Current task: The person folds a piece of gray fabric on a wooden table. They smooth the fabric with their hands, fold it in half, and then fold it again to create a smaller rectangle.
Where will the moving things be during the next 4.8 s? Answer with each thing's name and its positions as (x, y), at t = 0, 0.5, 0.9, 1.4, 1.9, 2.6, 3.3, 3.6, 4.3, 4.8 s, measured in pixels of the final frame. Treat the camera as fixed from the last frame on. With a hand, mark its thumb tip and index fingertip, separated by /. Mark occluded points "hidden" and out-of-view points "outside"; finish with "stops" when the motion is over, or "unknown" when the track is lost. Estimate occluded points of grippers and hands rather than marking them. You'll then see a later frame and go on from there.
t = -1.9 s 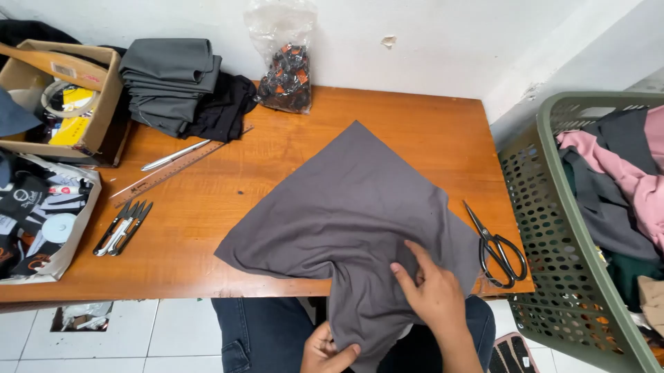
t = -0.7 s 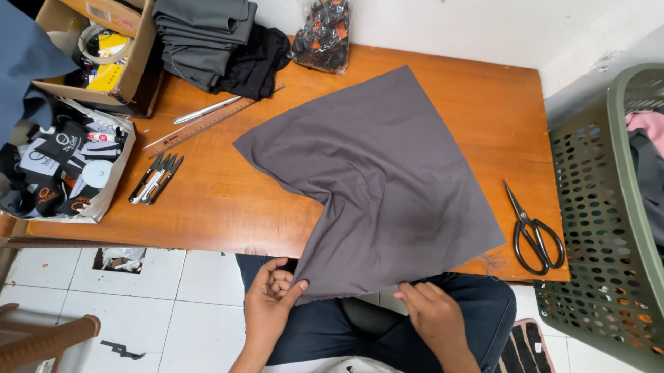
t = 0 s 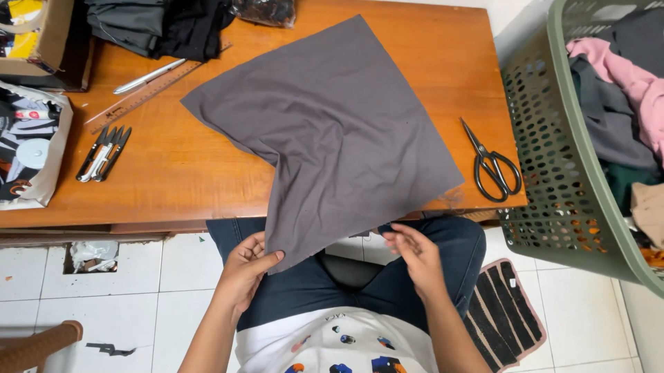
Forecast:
gray square of fabric: (327, 140) (329, 149) (330, 146) (324, 146) (318, 147) (325, 152) (326, 146) (329, 149) (330, 154) (326, 151)
left hand: (281, 253)/(281, 236) (278, 261)/(276, 244) (279, 261)/(275, 243) (277, 262)/(275, 243) (274, 265)/(275, 244) (279, 270)/(247, 270) (293, 278)/(290, 254) (301, 277)/(301, 269) (303, 293)/(286, 294) (283, 287)/(280, 282)
right hand: (397, 237)/(392, 226) (403, 228)/(398, 228) (423, 222)/(426, 229) (458, 219)/(468, 222) (559, 248)/(564, 247) (393, 241)/(393, 246) (407, 243)/(403, 248) (415, 234)/(411, 241) (444, 208)/(438, 214) (608, 244)/(602, 251)

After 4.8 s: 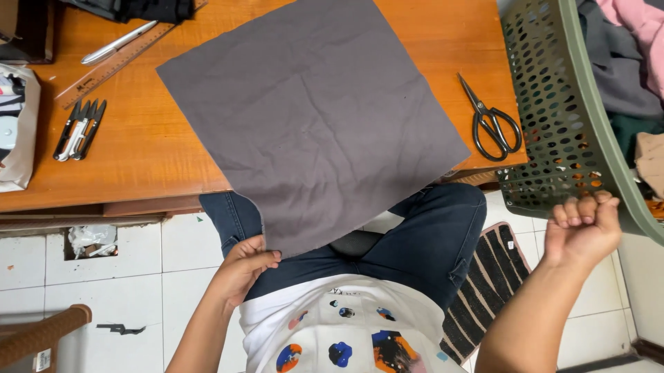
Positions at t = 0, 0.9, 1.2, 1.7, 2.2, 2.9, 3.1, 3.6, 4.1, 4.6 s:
gray square of fabric: (314, 116) (316, 119) (320, 123) (320, 119) (322, 121) (325, 132) (321, 134) (317, 133) (316, 136) (314, 101)
left hand: (279, 257)/(276, 253) (279, 257)/(278, 252) (278, 257)/(280, 244) (283, 254)/(278, 256) (275, 244)/(272, 246) (268, 246)/(259, 251) (257, 244)/(253, 244) (261, 242)/(265, 233) (257, 245)/(257, 236) (240, 169)/(240, 152)
right hand: (608, 195)/(601, 203) (432, 186)/(427, 192) (445, 185)/(445, 195) (455, 185)/(453, 193) (474, 172)/(466, 185) (624, 220)/(613, 224) (625, 231)/(615, 235) (574, 241)/(572, 239) (384, 221)/(371, 221) (394, 134)/(396, 154)

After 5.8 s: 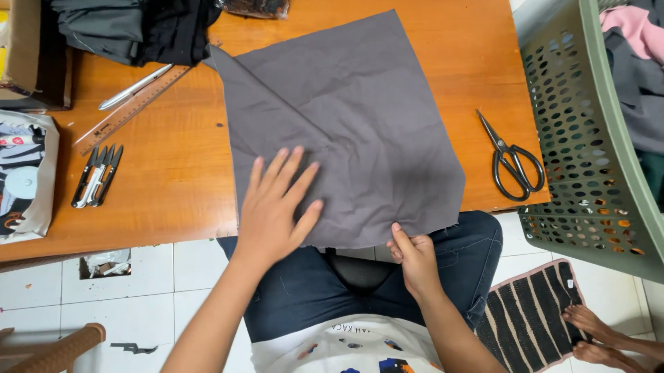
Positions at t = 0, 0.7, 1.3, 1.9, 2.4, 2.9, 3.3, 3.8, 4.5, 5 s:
gray square of fabric: (337, 135) (345, 115) (340, 115) (332, 115) (329, 118) (333, 119) (339, 119) (334, 121) (331, 122) (323, 120)
left hand: (320, 201)/(317, 164) (366, 153)/(376, 121) (378, 186)/(389, 166) (273, 183)/(265, 149) (266, 181)/(259, 147) (269, 185)/(262, 147) (373, 206)/(382, 178) (379, 208)/(390, 177) (270, 187)/(255, 153) (259, 182)/(245, 147)
right hand: (395, 226)/(389, 245) (391, 230)/(383, 234) (399, 243)/(395, 251) (390, 246)/(388, 257) (497, 245)/(497, 250) (418, 243)/(416, 231) (400, 222)/(387, 233) (416, 230)/(404, 242) (416, 231)/(406, 251) (630, 257)/(609, 274)

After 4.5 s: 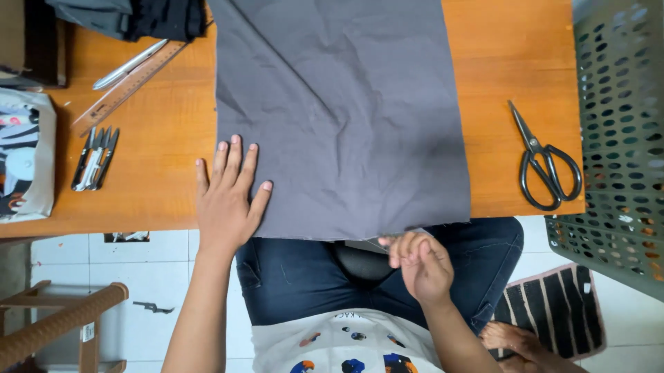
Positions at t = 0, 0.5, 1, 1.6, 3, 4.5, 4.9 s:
gray square of fabric: (337, 114) (329, 111) (332, 107) (331, 110) (336, 112) (328, 130) (330, 127)
left hand: (268, 183)/(254, 145) (255, 177)/(242, 138) (395, 209)/(413, 178) (398, 210)/(412, 178) (224, 207)/(209, 216) (222, 231)/(227, 236) (223, 230)/(228, 236)
right hand: (423, 243)/(410, 264) outside/(647, 307) (401, 238)/(387, 236) (419, 265)/(412, 275) (367, 240)/(355, 258) (472, 243)/(471, 268) (646, 288)/(626, 301)

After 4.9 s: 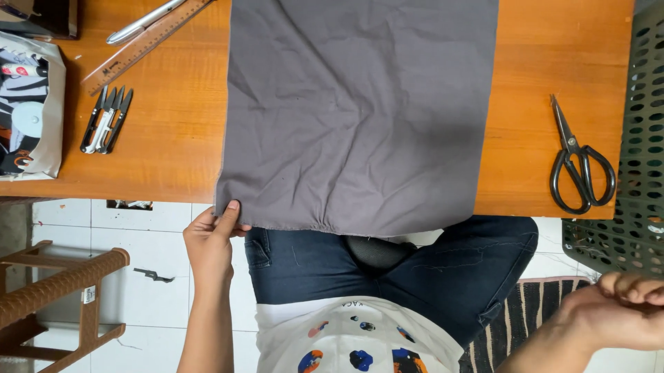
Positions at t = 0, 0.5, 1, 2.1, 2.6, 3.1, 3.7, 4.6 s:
gray square of fabric: (355, 104) (361, 105) (362, 109) (365, 114) (357, 98) (357, 96) (356, 96) (355, 124)
left hand: (235, 204)/(239, 210) (238, 205)/(241, 208) (237, 203)/(243, 211) (225, 204)/(220, 207) (205, 197)/(202, 201) (201, 200)/(202, 204) (192, 204)/(209, 221) (342, 257)/(342, 259)
right hand: outside/(646, 309) (370, 237)/(366, 236) (382, 240)/(382, 247) (393, 241)/(392, 253) (373, 254)/(373, 256) (338, 230)/(333, 218) (344, 228)/(344, 225) (353, 249)/(346, 256)

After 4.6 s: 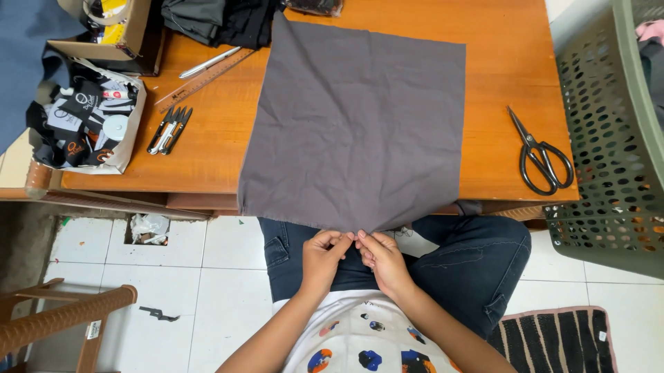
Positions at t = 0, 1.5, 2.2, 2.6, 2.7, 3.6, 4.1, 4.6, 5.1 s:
gray square of fabric: (358, 126) (361, 128) (375, 128) (386, 126) (385, 126) (389, 137) (391, 140) stops
left hand: (352, 234)/(351, 237) (325, 220)/(322, 232) (250, 203)/(257, 206) (317, 223)/(306, 214) (336, 225)/(317, 210) (357, 249)/(357, 241) (345, 250)/(346, 241) (337, 244)/(337, 247) (359, 239)/(366, 246)
right hand: (360, 233)/(355, 241) (368, 231)/(364, 243) (418, 212)/(415, 217) (443, 209)/(438, 218) (447, 209)/(442, 217) (453, 218)/(451, 220) (458, 212)/(457, 216) (457, 211)/(456, 216) (384, 266)/(397, 260)

